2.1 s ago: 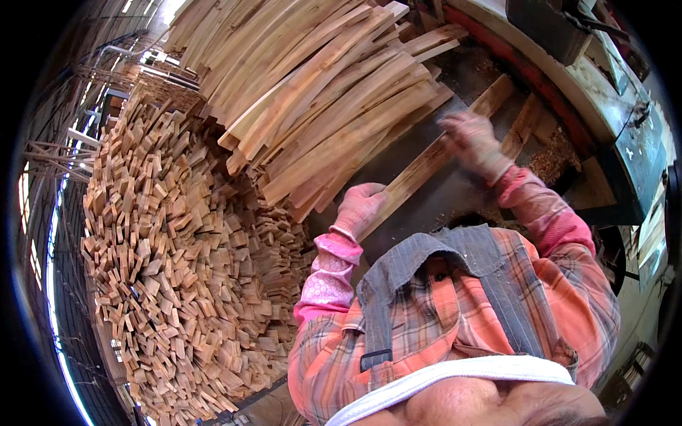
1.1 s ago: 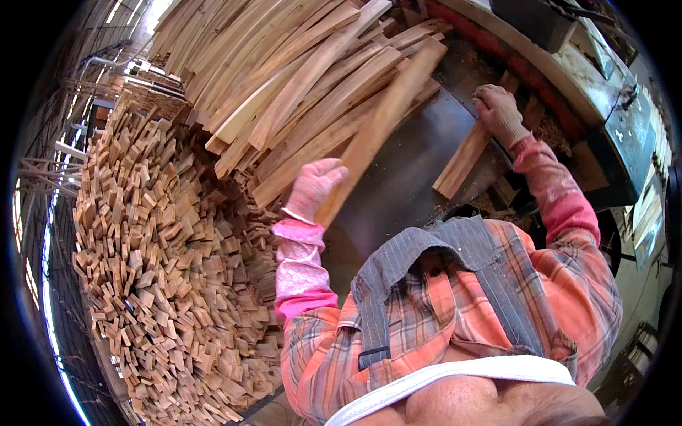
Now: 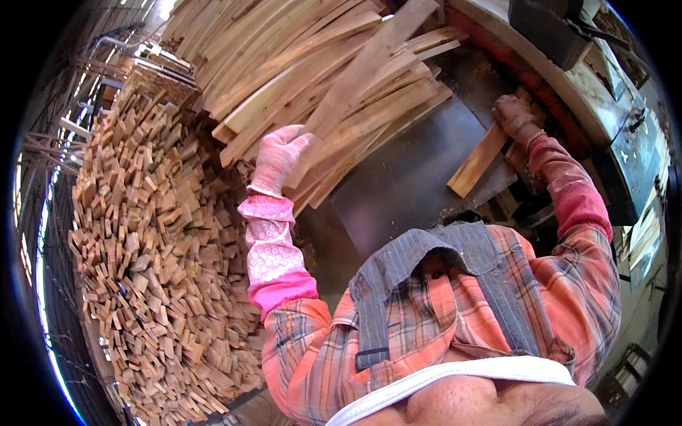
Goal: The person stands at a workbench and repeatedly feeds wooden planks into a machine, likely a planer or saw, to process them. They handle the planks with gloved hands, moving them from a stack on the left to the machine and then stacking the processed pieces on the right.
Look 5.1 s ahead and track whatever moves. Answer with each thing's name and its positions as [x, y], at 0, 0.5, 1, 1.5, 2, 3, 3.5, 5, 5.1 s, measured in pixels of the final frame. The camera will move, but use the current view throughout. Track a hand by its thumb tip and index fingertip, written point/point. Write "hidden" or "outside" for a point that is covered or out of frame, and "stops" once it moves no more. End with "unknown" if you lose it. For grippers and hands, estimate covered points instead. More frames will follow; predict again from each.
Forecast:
wooden plank: [487, 149] [535, 122] [535, 122] [535, 122] hidden hidden hidden hidden hidden
wooden plank: [357, 80] [418, 151] [472, 143] [492, 128] [492, 128] hidden hidden hidden hidden
wooden plank: [373, 117] [373, 117] [363, 135] [402, 147] [448, 162] [500, 120] hidden hidden hidden
narrow wooden plank: hidden hidden hidden [410, 158] [402, 164] [339, 168] [297, 274] hidden hidden
wooden plank: hidden [336, 113] [336, 113] [336, 113] [336, 113] [336, 113] [322, 172] [284, 162] [286, 162]
left hand: [311, 135]/[307, 131] [381, 181]/[373, 167] [310, 202]/[282, 168] [349, 210]/[342, 199] [354, 200]/[335, 182] [315, 275]/[328, 256] [330, 317]/[327, 313] [393, 239]/[394, 235] [394, 236]/[395, 232]
right hand: [497, 112]/[502, 111] [414, 149]/[416, 141] [482, 116]/[488, 115] [469, 117]/[469, 111] [443, 140]/[450, 135] [396, 95]/[393, 82] [396, 135]/[367, 118] [375, 115]/[364, 101] [385, 120]/[372, 107]

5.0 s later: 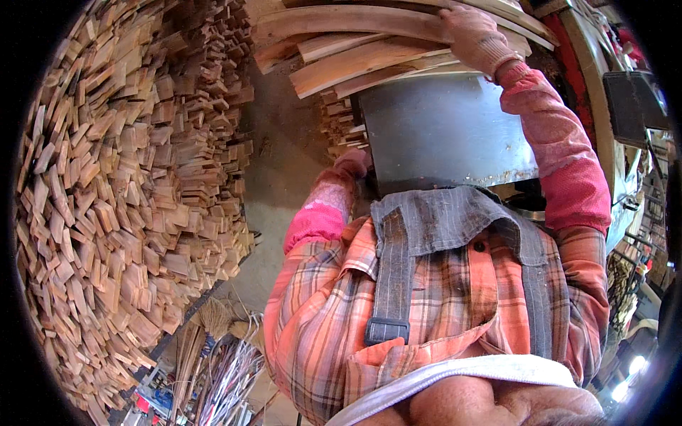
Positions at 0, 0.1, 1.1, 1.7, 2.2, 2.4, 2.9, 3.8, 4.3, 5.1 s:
wooden plank: [357, 21] [367, 22] [516, 126] [590, 154] [634, 183] [634, 183] [634, 183] hidden hidden hidden
wooden plank: hidden hidden [463, 67] [463, 67] [446, 80] [458, 83] [484, 94] [639, 184] stops
wooden plank: hidden hidden hidden [438, 50] [442, 35] [443, 35] [429, 33] [455, 34] [499, 101] [575, 129]
left hand: [364, 164]/[365, 160] [366, 161]/[366, 158] [371, 82]/[357, 28] [364, 88]/[359, 39] [350, 35]/[345, 7] [350, 37]/[346, 14] [324, 91]/[299, 84] [316, 39]/[278, 24] [381, 58]/[351, 24] [346, 79]/[340, 75]
right hand: [458, 40]/[449, 20] [467, 52]/[454, 31] [550, 109]/[545, 101] [524, 128]/[513, 110] [432, 86]/[422, 71] [427, 90]/[424, 80] [436, 95]/[432, 81] [521, 66]/[528, 52] [470, 88]/[473, 83] [505, 88]/[505, 69]

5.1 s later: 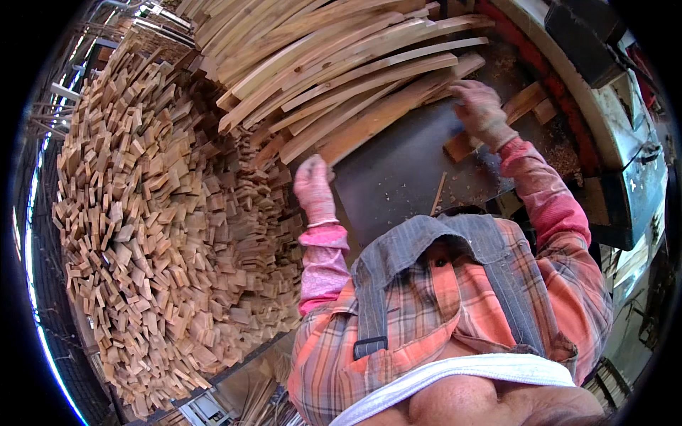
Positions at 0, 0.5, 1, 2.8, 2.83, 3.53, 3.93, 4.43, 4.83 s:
wooden plank: [392, 109] [392, 114] [454, 138] [522, 126] [522, 126] hidden hidden hidden hidden
wooden plank: hidden [391, 71] [391, 71] [430, 106] [437, 108] [497, 125] [522, 118] hidden hidden
knotty wooden plank: hidden hidden hidden [369, 97] [369, 97] [361, 95] [447, 122] [495, 128] [508, 137]
left hand: [319, 160]/[318, 157] [318, 156]/[307, 152] [318, 147]/[317, 148] [385, 161]/[367, 143] [389, 164]/[372, 145] [339, 123]/[328, 110] [421, 151]/[403, 138] [339, 84]/[310, 65] [330, 109]/[315, 83]
right hand: [460, 108]/[453, 89] [409, 105]/[403, 98] [462, 140]/[456, 133] [493, 100]/[491, 87] [483, 102]/[481, 87] [499, 100]/[501, 94] [444, 112]/[442, 102] [500, 106]/[502, 99] [519, 100]/[522, 94]

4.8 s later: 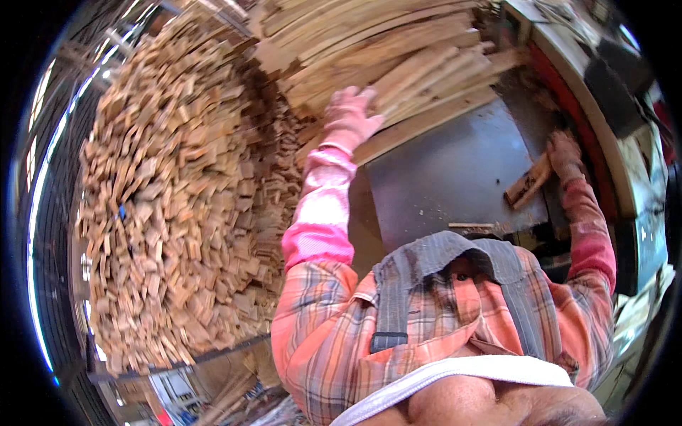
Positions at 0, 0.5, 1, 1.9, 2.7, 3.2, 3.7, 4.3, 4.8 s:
knotty wooden plank: [535, 178] [565, 176] [565, 176] hidden hidden hidden hidden hidden hidden
wooden plank: [421, 125] [434, 132] [508, 170] [554, 175] hidden hidden hidden hidden hidden
wooden plank: [394, 85] [397, 112] [442, 131] [493, 159] [532, 176] [559, 167] [559, 167] [559, 167] hidden
wooden plank: hidden hidden [471, 102] [471, 102] [468, 101] [484, 167] [513, 190] [513, 194] [519, 188]
wooden plank: hidden hidden hidden [424, 149] [424, 149] [424, 149] [427, 148] [508, 170] [518, 166]
wooden plank: hidden hidden [398, 97] [398, 97] [398, 97] [398, 97] [398, 97] [405, 94] [444, 86]
left hand: [379, 122]/[370, 95] [420, 158]/[414, 123] [391, 156]/[376, 130] [456, 193]/[447, 167] [429, 126]/[418, 122] [421, 185]/[424, 182] [376, 199]/[364, 175] [377, 130]/[362, 109] [383, 121]/[377, 116]
right hand: [549, 144]/[553, 139] [489, 153]/[486, 138] [517, 152]/[520, 150] [469, 164]/[468, 151] [543, 156]/[546, 153] [484, 158]/[486, 144] [525, 160]/[529, 158] [512, 156]/[513, 153] [515, 159]/[518, 150]

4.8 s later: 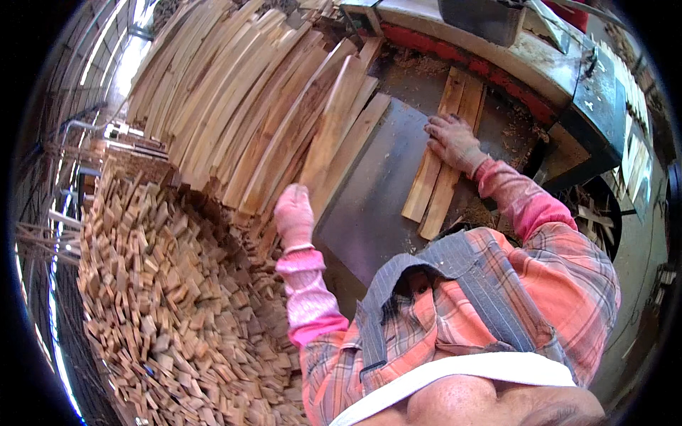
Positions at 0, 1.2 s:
wooden plank: [453, 160] [462, 143]
wooden plank: [435, 147] [446, 127]
wooden plank: [332, 122] [384, 138]
left hand: [304, 187]/[298, 185] [363, 214]/[341, 195]
right hand: [433, 138]/[431, 128] [412, 206]/[408, 200]

